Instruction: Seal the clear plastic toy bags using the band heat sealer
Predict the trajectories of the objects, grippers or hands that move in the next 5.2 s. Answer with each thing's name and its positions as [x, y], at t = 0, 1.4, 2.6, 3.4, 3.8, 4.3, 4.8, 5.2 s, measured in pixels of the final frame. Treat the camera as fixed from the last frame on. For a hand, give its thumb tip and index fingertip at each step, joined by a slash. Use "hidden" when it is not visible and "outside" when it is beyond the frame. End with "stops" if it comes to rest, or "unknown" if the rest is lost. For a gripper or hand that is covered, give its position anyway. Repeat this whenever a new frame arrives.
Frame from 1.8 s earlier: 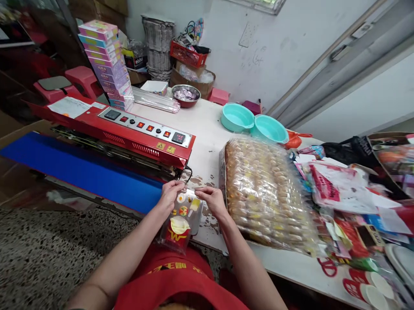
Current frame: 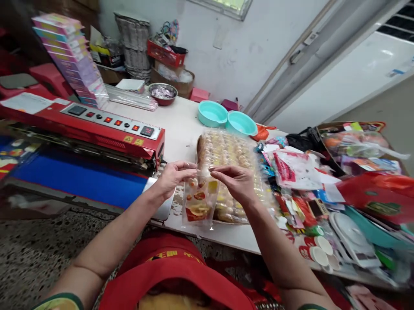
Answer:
clear bag of toy fries: [199, 200] [89, 177] [89, 177] hidden hidden hidden hidden hidden
clear bag of toy fries: hidden hidden [147, 195] [140, 192] [120, 185] [74, 171] stops
clear bag of toy fries: hidden hidden hidden hidden hidden hidden [196, 210] [136, 200]
left hand: [198, 170]/[195, 165] [190, 197]/[194, 187] [161, 186]/[152, 170] [149, 168]/[147, 170] [120, 166]/[112, 164] [207, 195]/[211, 193] [192, 166]/[189, 165] [157, 168]/[157, 174]
right hand: [212, 173]/[213, 171] [223, 211]/[227, 203] [164, 171]/[169, 173] [158, 170]/[164, 167] [160, 176]/[167, 171] [227, 201]/[228, 203] [205, 167]/[206, 166] [167, 174]/[171, 175]

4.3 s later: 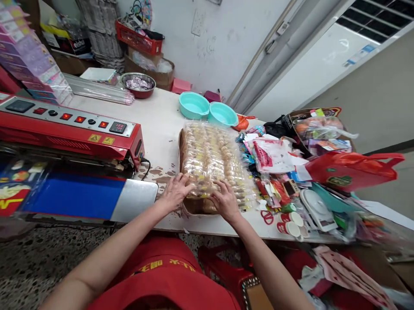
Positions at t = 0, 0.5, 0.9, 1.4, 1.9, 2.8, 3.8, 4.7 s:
clear bag of toy fries: hidden hidden [90, 214] [82, 198] [80, 191] outside hidden hidden
clear bag of toy fries: hidden hidden hidden hidden hidden [198, 198] [105, 200] outside
left hand: [190, 190]/[194, 188] [168, 163]/[167, 163] [134, 168]/[135, 175] [128, 168]/[126, 172] [94, 168]/[84, 171] [192, 167]/[189, 162] [120, 174]/[119, 175] [152, 178]/[153, 176]
right hand: [210, 194]/[212, 196] [182, 163]/[184, 162] [145, 174]/[151, 174] [138, 172]/[145, 170] [142, 165]/[144, 167] [212, 170]/[214, 171] [133, 166]/[142, 165] [209, 169]/[211, 172]

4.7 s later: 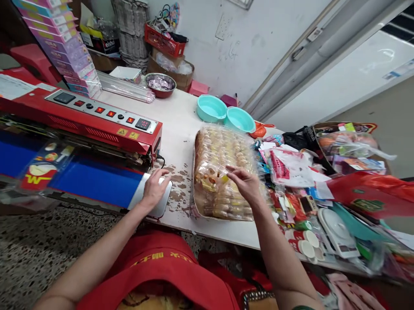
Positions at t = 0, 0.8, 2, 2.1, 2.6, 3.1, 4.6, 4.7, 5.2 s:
clear bag of toy fries: [211, 181] [147, 206] [67, 166] [67, 166] [67, 166] [67, 166] hidden hidden hidden
clear bag of toy fries: hidden hidden hidden hidden [224, 178] hidden [109, 166] [107, 162] [74, 145]
left hand: [170, 176]/[170, 173] [161, 169]/[159, 171] [136, 165]/[132, 162] [151, 172]/[150, 170] [170, 184]/[171, 184] [192, 182]/[188, 167] [136, 164]/[131, 164] [129, 161]/[124, 161] [128, 164]/[124, 161]
right hand: [227, 173]/[228, 177] [173, 177]/[175, 177] [214, 175]/[217, 175] [216, 174]/[218, 174] [223, 175]/[226, 179] [209, 166]/[211, 169] [148, 160]/[156, 160] [151, 159]/[159, 158] [215, 170]/[218, 172]

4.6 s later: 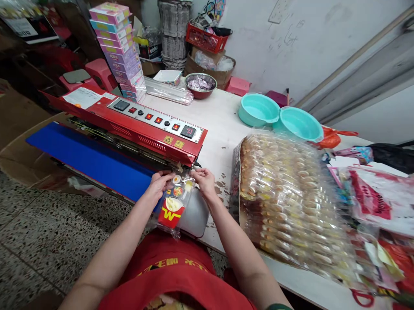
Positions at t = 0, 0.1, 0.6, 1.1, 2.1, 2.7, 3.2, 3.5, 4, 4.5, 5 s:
clear bag of toy fries: [175, 201] [173, 197] [145, 179] [145, 179] hidden hidden hidden hidden hidden hidden hidden
clear bag of toy fries: hidden hidden hidden [327, 221] [229, 216] [203, 216] [188, 216] [177, 205] [133, 182] stops
clear bag of toy fries: hidden hidden hidden hidden hidden hidden hidden hidden hidden outside [226, 221]
left hand: [178, 174]/[172, 172] [171, 170]/[165, 169] [171, 174]/[167, 170] [298, 210]/[286, 182] [219, 185]/[214, 183] [201, 185]/[195, 176] [192, 177]/[188, 178] [181, 177]/[176, 176] [159, 168]/[149, 163] [233, 190]/[228, 177] [214, 178]/[212, 178]
right hand: [191, 171]/[197, 171] [194, 171]/[201, 170] [272, 194]/[277, 198] [336, 207]/[332, 207] [231, 187]/[231, 187] [212, 181]/[213, 184] [201, 183]/[204, 182] [192, 171]/[198, 169] [262, 187]/[270, 181] [319, 185]/[315, 185] [232, 190]/[235, 191]

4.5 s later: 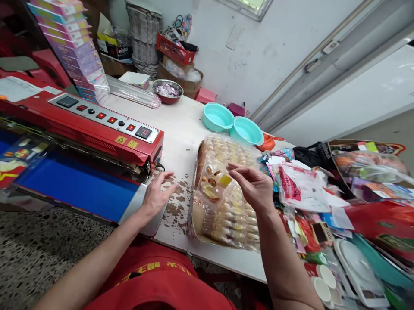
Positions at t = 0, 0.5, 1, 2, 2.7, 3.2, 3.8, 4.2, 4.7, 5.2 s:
clear bag of toy fries: [213, 183] [150, 206] [134, 208] [43, 170] [43, 170] [43, 170] hidden hidden hidden hidden
clear bag of toy fries: hidden hidden hidden hidden [172, 185] [140, 202] [137, 208] [124, 201] [70, 178] [70, 178]
left hand: [178, 183]/[175, 172] [159, 172]/[160, 174] [146, 173]/[144, 176] [141, 183]/[140, 180] [183, 185]/[185, 173] [148, 175]/[150, 172] [145, 170]/[143, 174] [131, 173]/[126, 173] [111, 168]/[103, 164] [177, 179]/[170, 161]
right hand: [232, 172]/[232, 173] [174, 182]/[180, 184] [155, 178]/[162, 180] [220, 169]/[223, 173] [199, 165]/[202, 168] [162, 176]/[165, 178] [152, 178]/[156, 180] [143, 169]/[152, 168] [221, 169]/[225, 170] [225, 162]/[225, 161]

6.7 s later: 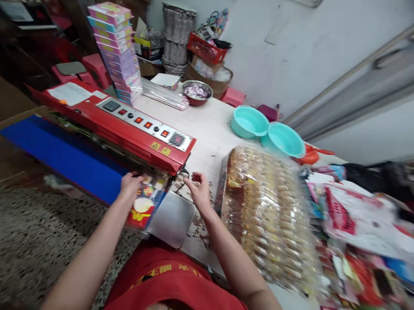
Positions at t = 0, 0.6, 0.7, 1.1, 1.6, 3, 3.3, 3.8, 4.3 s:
clear bag of toy fries: [145, 203] [93, 173] [93, 173] [93, 173] [93, 173] hidden hidden hidden hidden
clear bag of toy fries: hidden [285, 197] [312, 217] [194, 230] [164, 220] [1, 171] [1, 171] [1, 171] hidden
clear bag of toy fries: hidden hidden hidden hidden hidden [199, 200] [169, 213] [167, 211] [167, 208]
left hand: [149, 175]/[142, 173] [180, 202]/[178, 197] [191, 203]/[191, 196] [197, 182]/[194, 181] [171, 182]/[167, 183] [178, 204]/[178, 191] [144, 212]/[143, 202] [116, 211]/[119, 212] [146, 212]/[134, 193]
right hand: [187, 177]/[194, 173] [269, 177]/[268, 179] [284, 179]/[284, 177] [212, 192]/[211, 190] [181, 186]/[187, 183] [246, 194]/[238, 196] [194, 210]/[192, 206] [194, 204]/[203, 207] [190, 198]/[198, 194]

